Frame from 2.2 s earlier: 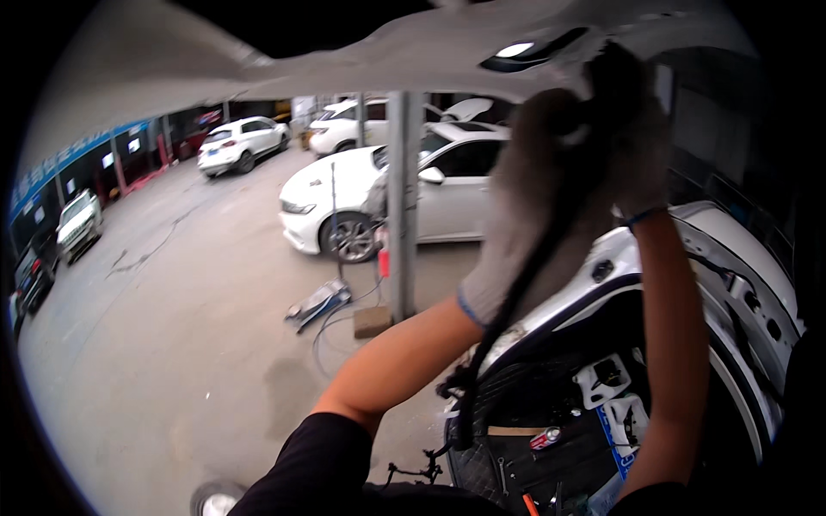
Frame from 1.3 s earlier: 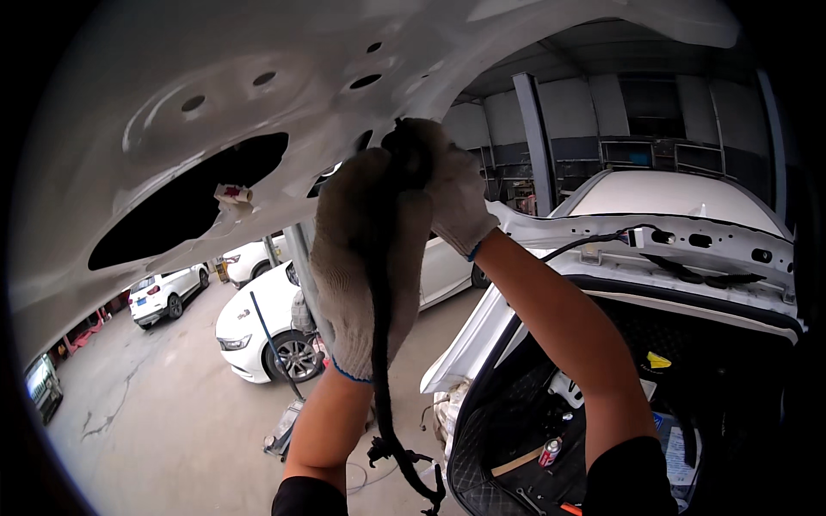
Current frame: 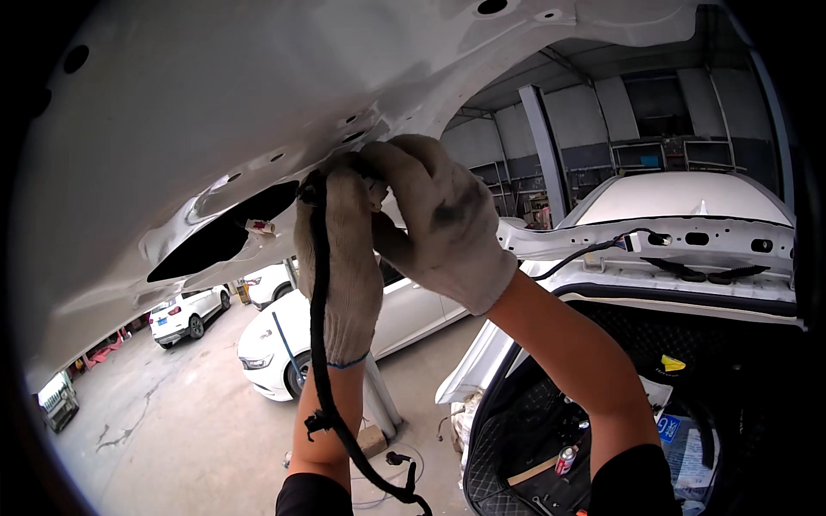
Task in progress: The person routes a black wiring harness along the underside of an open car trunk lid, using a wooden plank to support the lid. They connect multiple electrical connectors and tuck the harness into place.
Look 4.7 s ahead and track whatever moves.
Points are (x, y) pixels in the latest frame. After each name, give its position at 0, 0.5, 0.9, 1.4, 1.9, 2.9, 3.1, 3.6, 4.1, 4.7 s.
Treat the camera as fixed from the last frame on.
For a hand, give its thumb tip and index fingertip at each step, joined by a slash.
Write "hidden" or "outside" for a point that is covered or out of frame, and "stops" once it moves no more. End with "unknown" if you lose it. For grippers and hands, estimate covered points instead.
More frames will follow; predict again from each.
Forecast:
black wiring harness: (319, 303) (331, 315) (350, 313) (342, 319) (405, 314) (387, 303) (385, 305) (388, 304) (426, 316) (499, 256)
left hand: (348, 180)/(359, 179) (336, 186)/(348, 159) (368, 206)/(361, 169) (362, 208)/(359, 174) (420, 254)/(401, 211) (402, 233)/(385, 198) (400, 232)/(376, 195) (401, 233)/(382, 193) (431, 258)/(414, 217) (468, 251)/(448, 211)
right hand: (376, 198)/(374, 152) (405, 193)/(387, 164) (408, 155)/(412, 131) (414, 146)/(404, 120) (450, 158)/(435, 136) (416, 144)/(415, 125) (401, 156)/(392, 132) (383, 178)/(390, 133) (433, 400)/(467, 333) (494, 352)/(487, 295)

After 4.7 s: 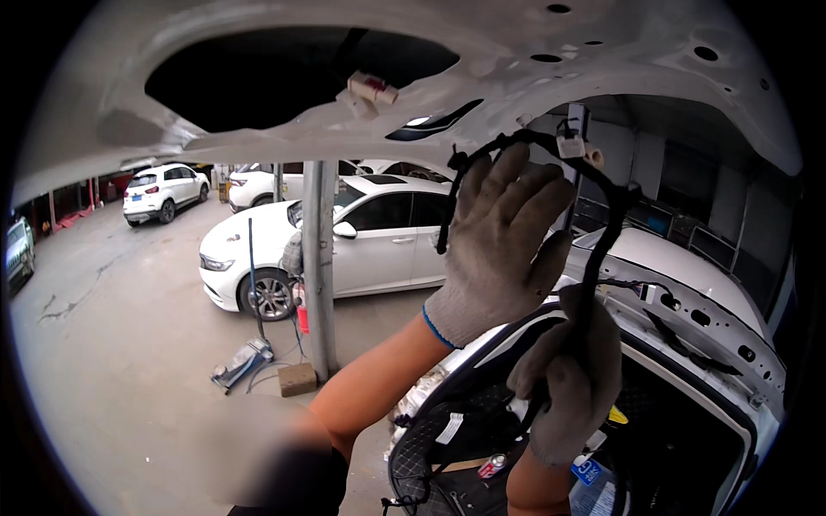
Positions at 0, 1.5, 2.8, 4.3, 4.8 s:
black wiring harness: (598, 258) (511, 309) (619, 267) (603, 242) (541, 250)
left hand: (555, 237)/(563, 188) (499, 163)/(494, 145) (520, 161)/(518, 131) (475, 109)/(505, 126) (456, 113)/(493, 123)
right hand: (562, 355)/(565, 291) (455, 396)/(445, 352) (545, 373)/(546, 319) (525, 338)/(531, 287) (512, 347)/(496, 293)

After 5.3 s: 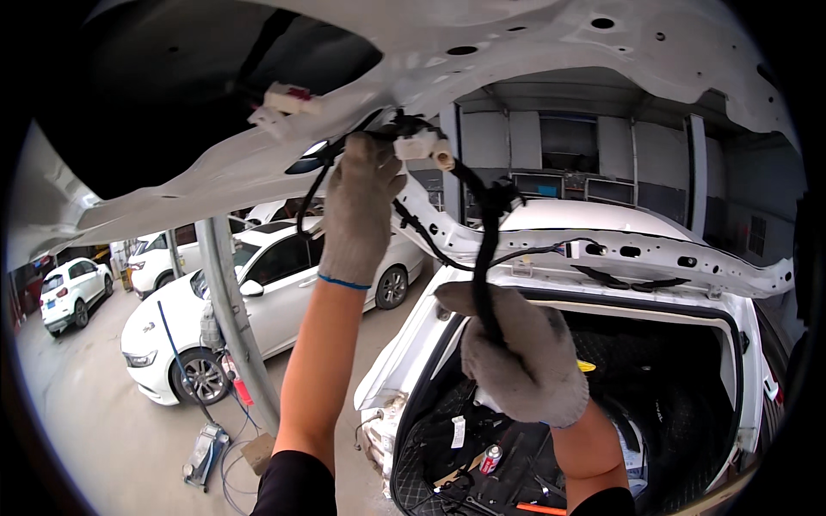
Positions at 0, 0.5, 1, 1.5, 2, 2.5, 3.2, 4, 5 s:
black wiring harness: (488, 245) (489, 240) (494, 235) (483, 241) (462, 249) (461, 246) (458, 262) (433, 294) (603, 134)
left hand: (350, 144)/(372, 132) (390, 148)/(381, 134) (403, 158)/(399, 138) (405, 159)/(395, 144) (411, 138)/(414, 141) (404, 140)/(408, 126) (406, 133)/(405, 122) (398, 125)/(400, 125) (388, 148)/(381, 139)
right hand: (473, 340)/(451, 300) (466, 346)/(458, 299) (466, 347)/(469, 323) (468, 343)/(451, 295) (464, 354)/(446, 314) (476, 341)/(457, 290) (471, 349)/(457, 296) (455, 439)/(461, 377) (688, 191)/(713, 172)

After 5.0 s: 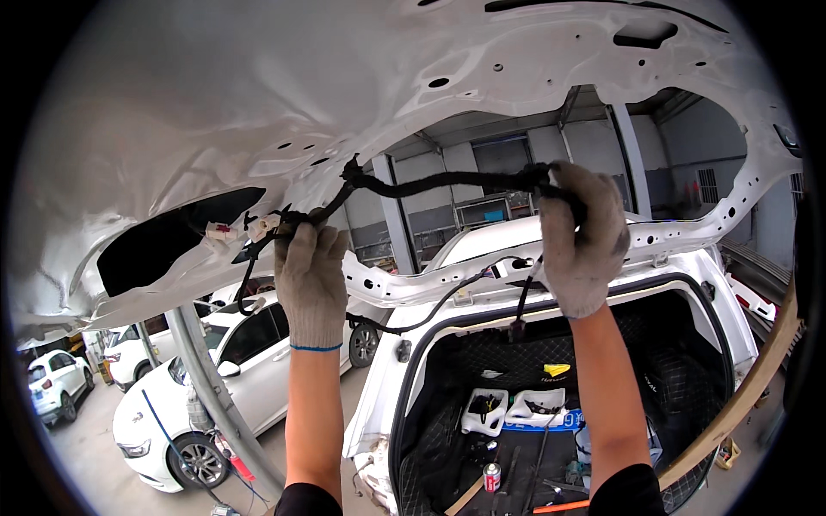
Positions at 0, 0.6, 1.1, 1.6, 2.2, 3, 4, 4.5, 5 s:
black wiring harness: (452, 179) (461, 107) (479, 77) (485, 81) (481, 93) (514, 80) (518, 75) (516, 61) (525, 54)
left hand: (301, 232)/(296, 225) (289, 233)/(295, 225) (283, 233)/(286, 226) (288, 254)/(286, 244) (525, 178)/(511, 154) (543, 90)/(545, 104) (544, 72)/(554, 100) (533, 53)/(545, 75) (546, 46)/(562, 68)
right hand: (539, 197)/(559, 171) (516, 107)/(526, 89) (547, 77)/(542, 54) (537, 92)/(536, 106) (489, 103)/(491, 109) (635, 260)/(643, 187) unknown

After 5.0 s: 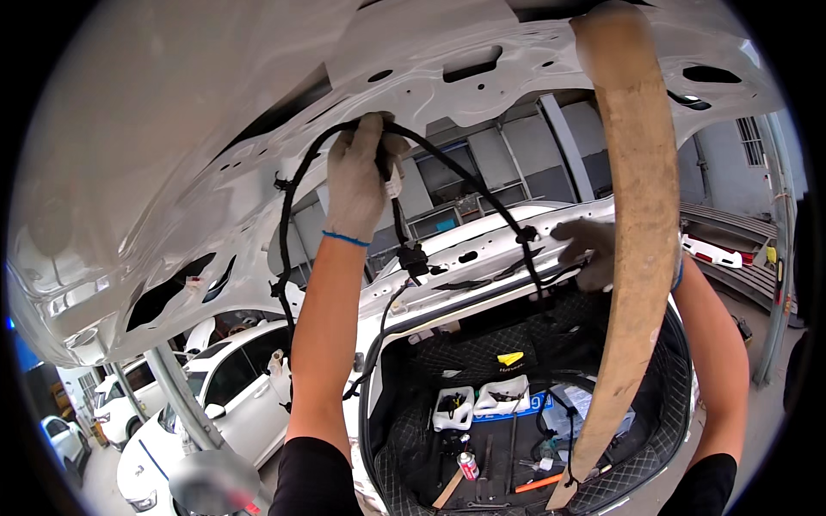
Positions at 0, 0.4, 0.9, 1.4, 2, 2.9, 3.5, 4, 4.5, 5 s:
black wiring harness: (361, 125) (382, 118) (414, 137) (411, 122) (407, 104) (379, 104) (387, 104) (409, 107) stops
left hand: (373, 116)/(395, 124) (398, 110)/(418, 123) (435, 136)/(448, 153) (430, 124)/(442, 145) (400, 99)/(422, 119) (377, 105)/(397, 122) (373, 101)/(391, 115) (380, 105)/(394, 120) (366, 103)/(380, 115) (368, 104)/(384, 116)
right hand: (590, 283)/(561, 236) (581, 263)/(589, 250) (606, 247)/(610, 221) (635, 222)/(639, 199) (635, 152)/(644, 111) (590, 92)/(594, 56) (604, 106)/(614, 74) (645, 117)/(654, 116) (651, 121)/(659, 115) (647, 131)/(652, 125)

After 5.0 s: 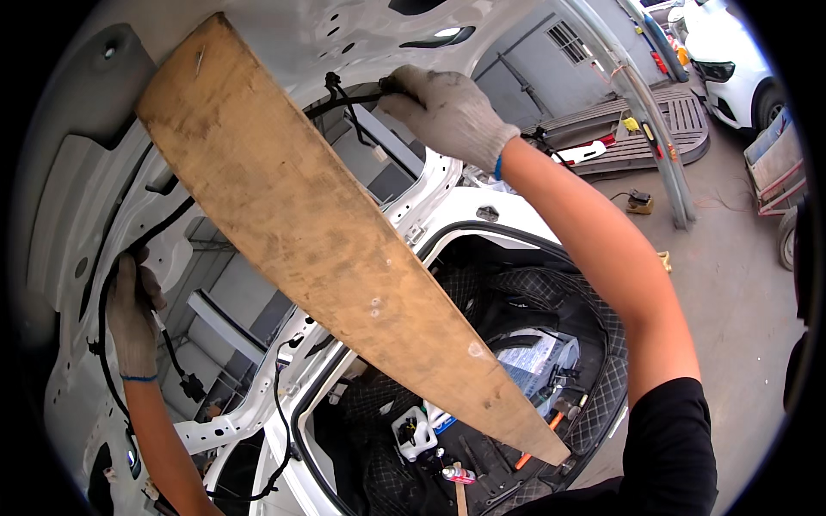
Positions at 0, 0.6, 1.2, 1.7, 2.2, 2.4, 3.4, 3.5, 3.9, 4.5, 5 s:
black wiring harness: (136, 248) (128, 247) (147, 264) (161, 268) (191, 277) (202, 282) (293, 303) (285, 302) (288, 314) (287, 330) (301, 358)
left hand: (123, 255)/(146, 252) (118, 253)/(143, 247) (137, 269)/(157, 263) (149, 271)/(170, 267) (176, 277)/(196, 280) (188, 276)/(210, 295) (284, 295)/(293, 300) (278, 295)/(287, 298) (284, 307)/(293, 313) (284, 323)/(297, 330) (297, 353)/(310, 358)
right hand: (384, 104)/(396, 91) (385, 118)/(373, 92) (466, 120)/(499, 103) (480, 160)/(485, 146) (484, 166)/(481, 148) (504, 158)/(502, 147) (513, 291)/(516, 288) (522, 282)/(525, 279) (537, 390)/(537, 391) (475, 493)/(471, 493) (341, 486)/(333, 470)

